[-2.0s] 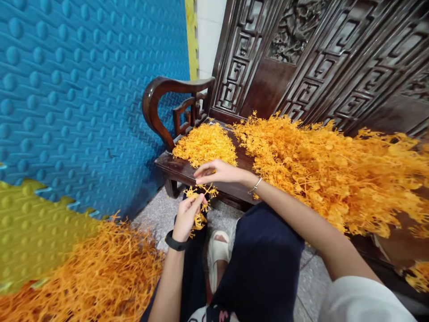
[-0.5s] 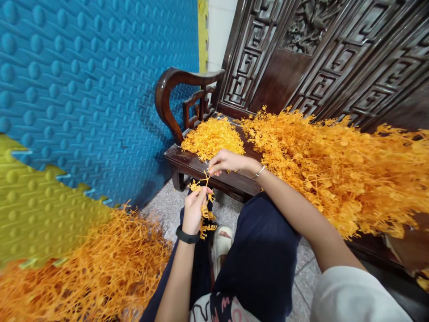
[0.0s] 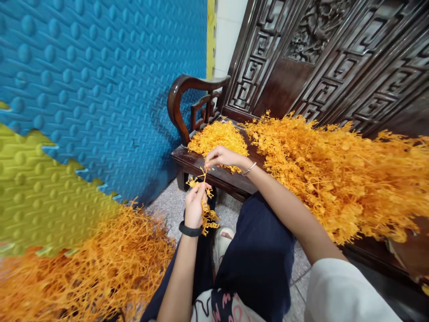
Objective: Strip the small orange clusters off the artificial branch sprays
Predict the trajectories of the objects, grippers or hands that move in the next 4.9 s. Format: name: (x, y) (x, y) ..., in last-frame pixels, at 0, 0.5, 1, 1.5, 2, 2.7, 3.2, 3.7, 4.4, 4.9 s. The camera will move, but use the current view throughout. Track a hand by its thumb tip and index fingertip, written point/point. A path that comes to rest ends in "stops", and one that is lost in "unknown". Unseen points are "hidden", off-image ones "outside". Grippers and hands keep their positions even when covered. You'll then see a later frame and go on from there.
orange artificial branch spray: (206, 199) (204, 202) (209, 206) (215, 210) (201, 201) (206, 208) (198, 207) (197, 206) (191, 197) (179, 207)
left hand: (206, 183)/(210, 187) (207, 188)/(210, 194) (215, 188)/(218, 194) (218, 192)/(221, 199) (199, 185)/(206, 188) (193, 185)/(195, 191) (185, 180)/(190, 176) (201, 185)/(194, 175) (195, 181)/(185, 186) (179, 189)/(172, 192)
right hand: (205, 168)/(207, 171) (233, 135)/(235, 125) (200, 185)/(200, 186) (218, 128)/(215, 129) (215, 131)/(213, 129) (224, 166)/(231, 172) (226, 133)/(229, 121) (197, 187)/(208, 191) (189, 173)/(198, 181) (217, 120)/(215, 130)

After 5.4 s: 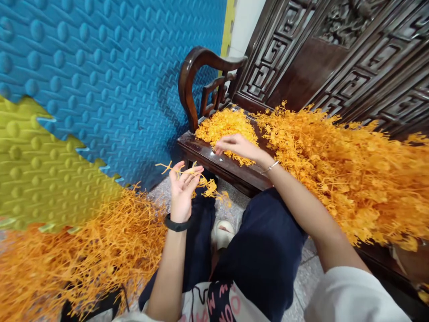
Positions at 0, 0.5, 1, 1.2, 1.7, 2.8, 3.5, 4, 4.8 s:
orange artificial branch spray: (198, 182) (194, 187) (197, 194) (162, 183) (185, 187) (210, 186) (213, 177) (218, 186) (209, 182)
left hand: (201, 178)/(185, 164) (195, 174)/(192, 171) (187, 173)/(182, 176) (160, 172)/(160, 172) (181, 175)/(168, 160) (211, 183)/(212, 184) (213, 175)/(215, 186) (210, 177)/(216, 185) (210, 179)/(209, 185)
right hand: (217, 146)/(218, 149) (203, 182)/(204, 182) (221, 148)/(222, 152) (253, 111)/(250, 113) (201, 146)/(193, 144) (214, 165)/(221, 168) (216, 136)/(221, 143) (243, 110)/(241, 114) (211, 177)/(218, 178)

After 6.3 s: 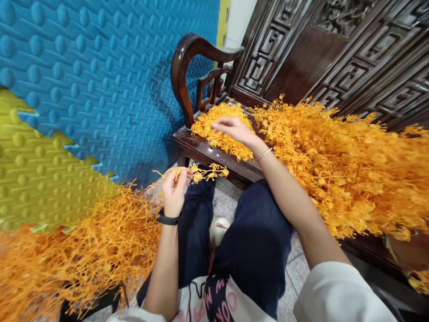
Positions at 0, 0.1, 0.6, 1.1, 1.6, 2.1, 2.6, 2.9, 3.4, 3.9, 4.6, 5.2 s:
orange artificial branch spray: (197, 174) (200, 174) (207, 183) (196, 173) (191, 171) (194, 175) (190, 176) (195, 179) (205, 181) (199, 178) stops
left hand: (185, 171)/(190, 171) (189, 172)/(193, 171) (193, 171)/(196, 177) (186, 174)/(192, 180) (186, 176)/(194, 180) (177, 172)/(182, 173) (179, 169)/(184, 170) (188, 171)/(189, 173) (214, 182)/(214, 185) (204, 176)/(203, 179) (208, 177)/(206, 181) (209, 174)/(206, 182)
right hand: (215, 129)/(213, 130) (203, 156)/(200, 155) (203, 166)/(207, 163) (207, 140)/(212, 142) (203, 132)/(207, 133) (236, 108)/(237, 102) (201, 155)/(200, 156) (211, 175)/(209, 171) (216, 173)/(220, 168) (243, 118)/(248, 118) (209, 162)/(212, 164) (200, 154)/(208, 156)

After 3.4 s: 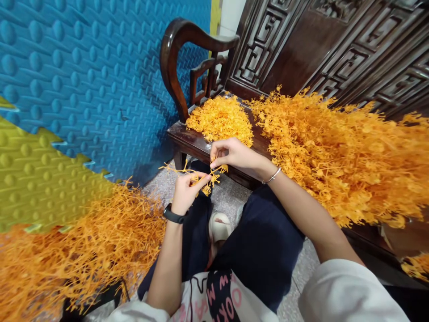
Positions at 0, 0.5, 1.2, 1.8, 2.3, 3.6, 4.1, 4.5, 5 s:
orange artificial branch spray: (200, 176) (194, 173) (196, 174) (196, 173) (188, 174) (185, 176) (193, 176) (187, 180) (164, 187)
left hand: (210, 177)/(209, 180) (199, 171)/(198, 174) (204, 172)/(201, 176) (204, 169)/(201, 177) (195, 170)/(194, 173) (190, 167)/(190, 173) (199, 168)/(198, 170) (191, 167)/(190, 171) (157, 168)/(156, 176)
right hand: (211, 168)/(215, 162) (238, 110)/(243, 110) (204, 157)/(207, 159) (194, 149)/(203, 151) (236, 104)/(234, 105) (251, 108)/(253, 111) (219, 126)/(220, 128) (195, 180)/(203, 185) (200, 216)/(212, 215)

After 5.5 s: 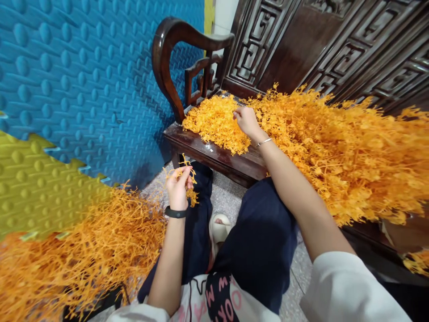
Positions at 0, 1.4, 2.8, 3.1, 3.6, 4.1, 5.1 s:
orange artificial branch spray: (187, 182) (194, 175) (190, 162) (197, 168) (190, 181) (194, 188) (192, 177)
left hand: (190, 168)/(190, 168) (202, 177)/(203, 169) (160, 170)/(165, 178) (204, 184)/(192, 163) (191, 176)/(190, 177) (200, 179)/(199, 181) (190, 165)/(192, 172)
right hand: (233, 114)/(232, 119) (211, 124)/(210, 123) (199, 152)/(193, 148) (194, 157)/(191, 159) (192, 157)/(192, 161) (196, 156)/(199, 160) (185, 139)/(186, 141)

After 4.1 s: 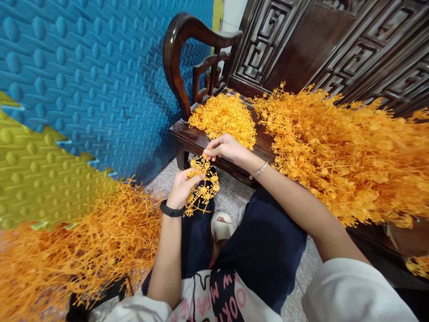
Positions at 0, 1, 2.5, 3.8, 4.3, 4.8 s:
orange artificial branch spray: (201, 183) (199, 173) (211, 175) (216, 183) (216, 173) (208, 169)
left hand: (207, 175)/(205, 177) (198, 161)/(199, 168) (209, 163)/(209, 170) (214, 169)/(214, 173) (214, 170)/(211, 168) (210, 173)/(209, 174)
right hand: (203, 153)/(206, 156) (192, 135)/(194, 137) (198, 148)/(200, 152) (217, 145)/(226, 153) (218, 122)/(224, 131) (251, 94)/(248, 99)

